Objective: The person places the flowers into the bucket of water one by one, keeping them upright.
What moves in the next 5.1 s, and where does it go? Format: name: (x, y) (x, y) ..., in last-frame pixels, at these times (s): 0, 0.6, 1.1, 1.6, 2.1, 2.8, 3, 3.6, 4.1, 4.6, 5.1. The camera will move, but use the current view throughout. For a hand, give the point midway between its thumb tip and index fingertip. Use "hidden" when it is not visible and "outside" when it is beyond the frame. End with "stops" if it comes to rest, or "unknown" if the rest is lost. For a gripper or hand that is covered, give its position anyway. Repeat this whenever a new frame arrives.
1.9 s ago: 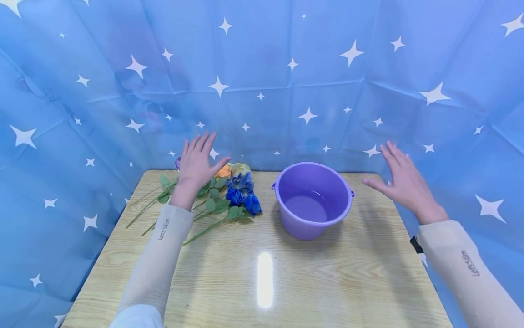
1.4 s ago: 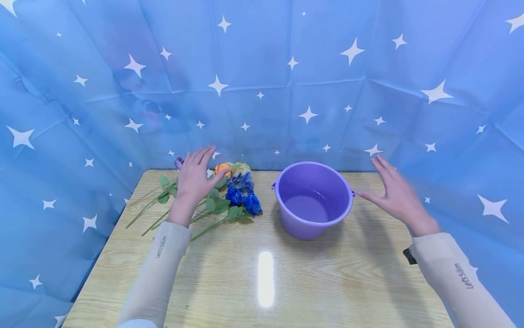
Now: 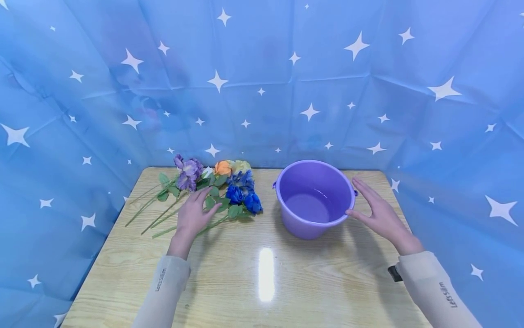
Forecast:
blue rose: (253, 203) (253, 203) (253, 203) (253, 203) (252, 203) (255, 195) (255, 188) (256, 172) (258, 159) (263, 147) (275, 134)
left hand: (222, 196) (221, 215) (224, 221) (222, 225) (219, 228) (221, 222) (222, 219) (227, 209) (232, 199) (238, 190) (248, 180)

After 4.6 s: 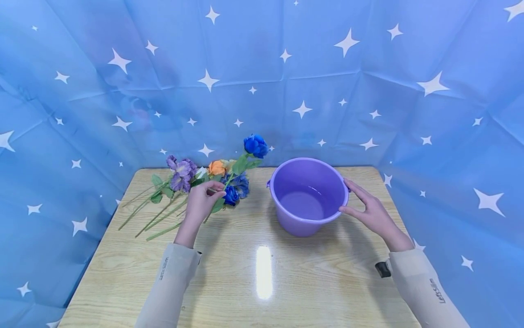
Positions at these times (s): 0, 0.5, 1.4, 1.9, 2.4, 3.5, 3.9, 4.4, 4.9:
blue rose: (255, 147) (267, 133) (297, 105) (317, 100) (324, 100) (329, 122) (334, 128) (330, 136) (326, 144)
left hand: (232, 190) (242, 180) (269, 161) (287, 158) (299, 161) (310, 176) (316, 182) (316, 188) (316, 190)

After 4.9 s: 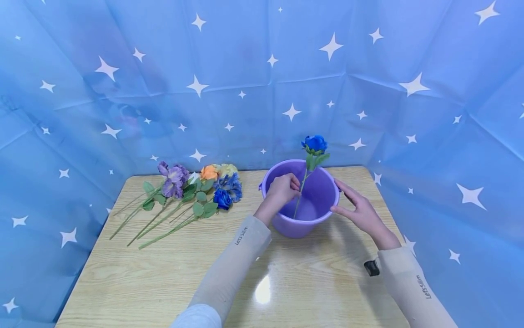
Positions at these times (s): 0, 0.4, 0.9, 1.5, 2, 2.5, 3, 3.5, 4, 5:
left hand: (307, 191) (308, 192) (298, 181) (275, 177) (253, 178) (232, 184) (215, 191) (201, 201) (198, 215) (196, 227)

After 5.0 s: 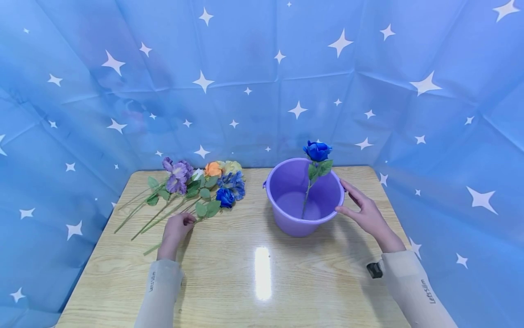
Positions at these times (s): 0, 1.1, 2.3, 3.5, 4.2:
blue rose: (225, 198) (232, 184) (239, 164) (251, 140) (270, 127)
left hand: (200, 224) (208, 217) (222, 202) (240, 184) (259, 172)

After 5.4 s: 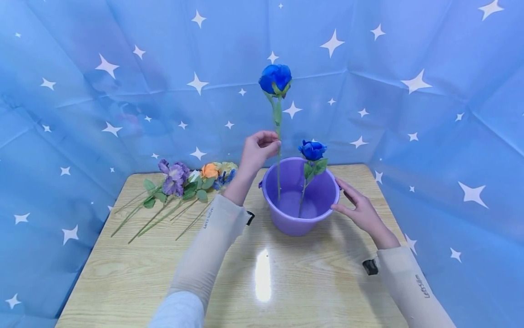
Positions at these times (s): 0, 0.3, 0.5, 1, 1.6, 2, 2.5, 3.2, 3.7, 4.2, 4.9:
blue rose: (275, 79) (283, 97) (289, 106) (297, 122) (300, 140) (289, 139) stops
left hand: (286, 141) (292, 153) (295, 160) (298, 172) (297, 177) (284, 171) (270, 165) (241, 168) (225, 175) (219, 183) (216, 195)

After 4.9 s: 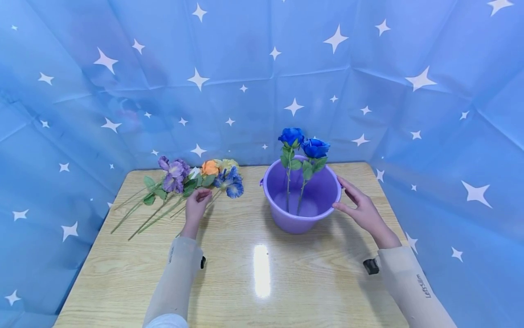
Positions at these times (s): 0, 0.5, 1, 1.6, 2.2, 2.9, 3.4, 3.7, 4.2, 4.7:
blue iris: (232, 182) (232, 182) (232, 183) (231, 184) (230, 181) (229, 164) (232, 153) (237, 145) (247, 133) (258, 120)
left hand: (216, 193) (216, 198) (216, 200) (217, 202) (215, 200) (220, 188) (224, 180) (229, 174) (240, 164) (251, 155)

